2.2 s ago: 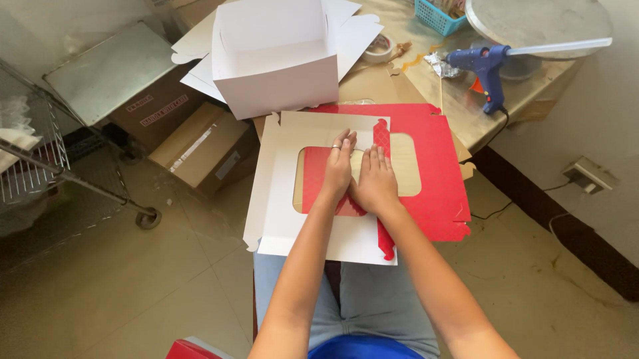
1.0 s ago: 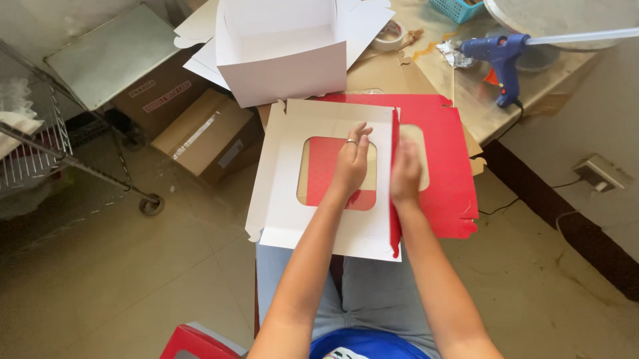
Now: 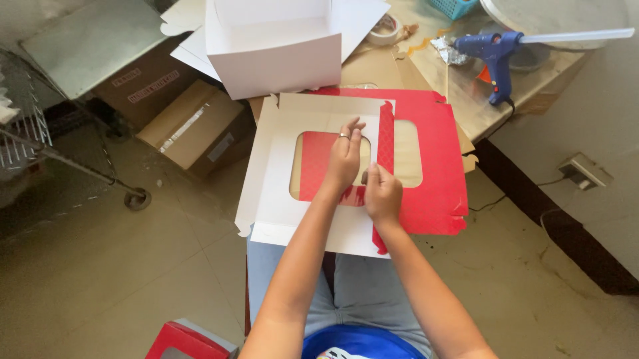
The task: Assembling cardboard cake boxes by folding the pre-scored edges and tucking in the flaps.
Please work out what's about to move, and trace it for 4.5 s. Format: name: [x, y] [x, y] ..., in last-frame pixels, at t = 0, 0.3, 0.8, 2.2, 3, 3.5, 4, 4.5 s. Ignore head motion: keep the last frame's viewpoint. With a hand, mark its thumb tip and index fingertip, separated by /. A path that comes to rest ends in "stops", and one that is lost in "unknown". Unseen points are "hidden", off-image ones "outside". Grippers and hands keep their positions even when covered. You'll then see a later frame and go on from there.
left hand: [355, 132]/[358, 120] [358, 132]/[361, 120] [358, 132]/[361, 120] [354, 135]/[357, 123] [391, 166]/[391, 160] [391, 171]/[389, 156] stops
right hand: [377, 162]/[368, 178] [420, 128]/[408, 136] [401, 112]/[401, 121] [417, 160]/[405, 165] [427, 171]/[413, 174] [411, 192]/[386, 196] [409, 198]/[390, 207] [426, 193]/[406, 209]

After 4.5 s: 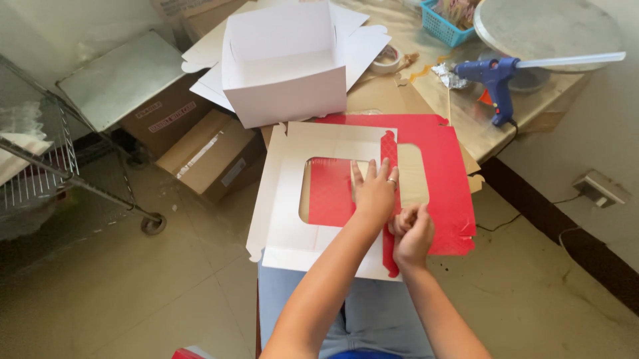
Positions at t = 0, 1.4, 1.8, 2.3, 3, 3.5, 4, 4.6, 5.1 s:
left hand: [390, 186]/[393, 167] [382, 228]/[379, 200] [382, 228]/[380, 200] [383, 228]/[380, 200] [383, 229]/[379, 201] [384, 236]/[384, 206] stops
right hand: [429, 205]/[409, 222] [416, 271]/[415, 243] [421, 266]/[416, 250] [415, 252]/[424, 243] [409, 247]/[432, 222] [430, 168]/[435, 162] [411, 148]/[414, 143] [417, 167]/[406, 152] [416, 161]/[404, 152]

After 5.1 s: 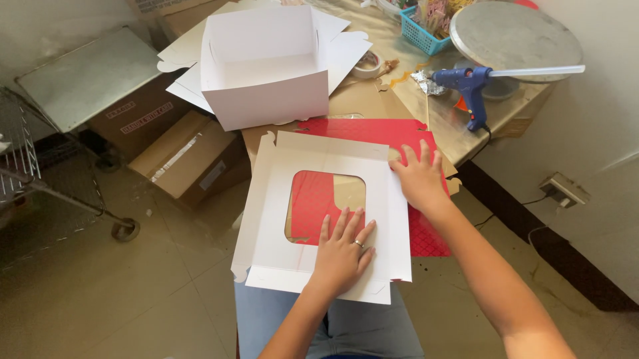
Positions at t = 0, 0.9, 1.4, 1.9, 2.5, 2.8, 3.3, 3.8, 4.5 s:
white and red cake box lid with window: [326, 209] [327, 210] [325, 211] [325, 211] [336, 212] [382, 202] [381, 193] [382, 201] [381, 203]
left hand: [372, 250]/[372, 221] [373, 250]/[373, 221] [372, 249]/[372, 220] [371, 249]/[372, 220] [383, 252]/[382, 222] [420, 257]/[425, 224] [334, 252]/[351, 238] [295, 256]/[302, 244] [303, 234]/[285, 204]
right hand: [403, 173]/[392, 163] [406, 178]/[397, 163] [406, 172]/[400, 165] [386, 175]/[384, 161] [387, 163]/[388, 151] [380, 165]/[388, 132] [357, 177]/[365, 147] [358, 185]/[362, 156] [358, 186]/[362, 156]

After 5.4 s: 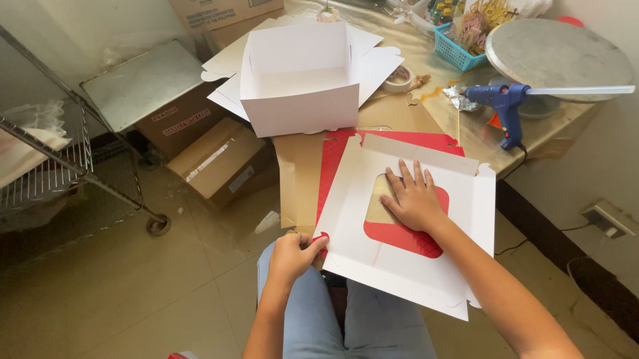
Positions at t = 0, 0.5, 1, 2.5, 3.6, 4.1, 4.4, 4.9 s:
white and red cake box lid with window: [406, 216] [407, 217] [408, 218] [410, 246] stops
left hand: [326, 240]/[316, 249] [326, 239]/[315, 250] [336, 248]/[317, 255] [322, 187]/[316, 176] [334, 173]/[335, 177] [338, 189]/[331, 193] [341, 200]/[343, 194] [341, 199]/[334, 179]
right hand: [382, 197]/[389, 169] [383, 199]/[390, 169] [383, 200]/[390, 171] [382, 233]/[380, 200] [378, 235]/[375, 200] stops

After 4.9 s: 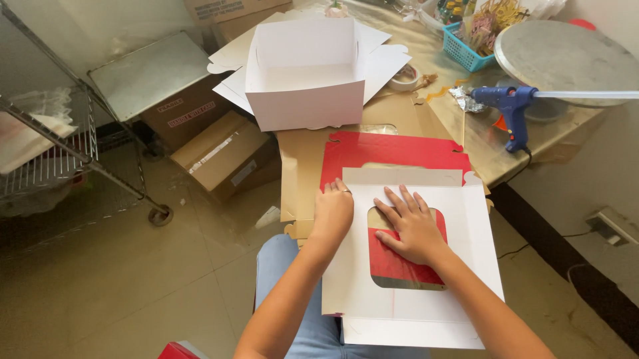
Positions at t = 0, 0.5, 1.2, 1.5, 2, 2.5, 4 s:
white and red cake box lid with window: [408, 248] [409, 249] [407, 249] [406, 249] [406, 250] [405, 250] [395, 238]
left hand: [343, 198]/[336, 178] [347, 201]/[344, 196] [345, 197]/[339, 190] [336, 202]/[337, 192] [339, 202]/[338, 184] [338, 202]/[337, 197] [344, 313]/[369, 282]
right hand: [378, 234]/[376, 199] [377, 235]/[376, 200] [377, 235]/[376, 201] [375, 235]/[374, 201] [376, 235]/[375, 201] [375, 235]/[375, 200] [367, 219]/[370, 187]

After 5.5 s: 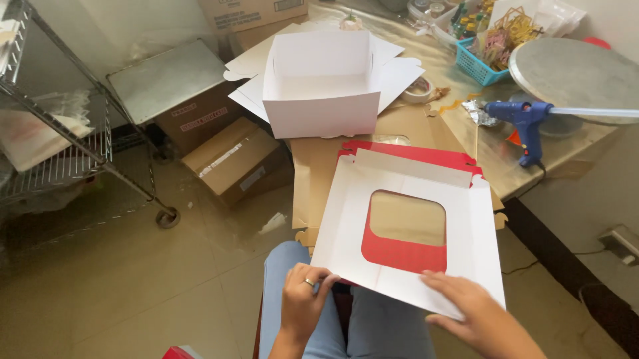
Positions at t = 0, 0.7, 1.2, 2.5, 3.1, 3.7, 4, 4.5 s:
white and red cake box lid with window: [405, 231] [397, 218] [392, 214] [401, 212] stops
right hand: [427, 323]/[417, 277] [456, 281]/[457, 275] [394, 282]/[390, 264] [356, 275]/[357, 269] [360, 283]/[362, 272] stops

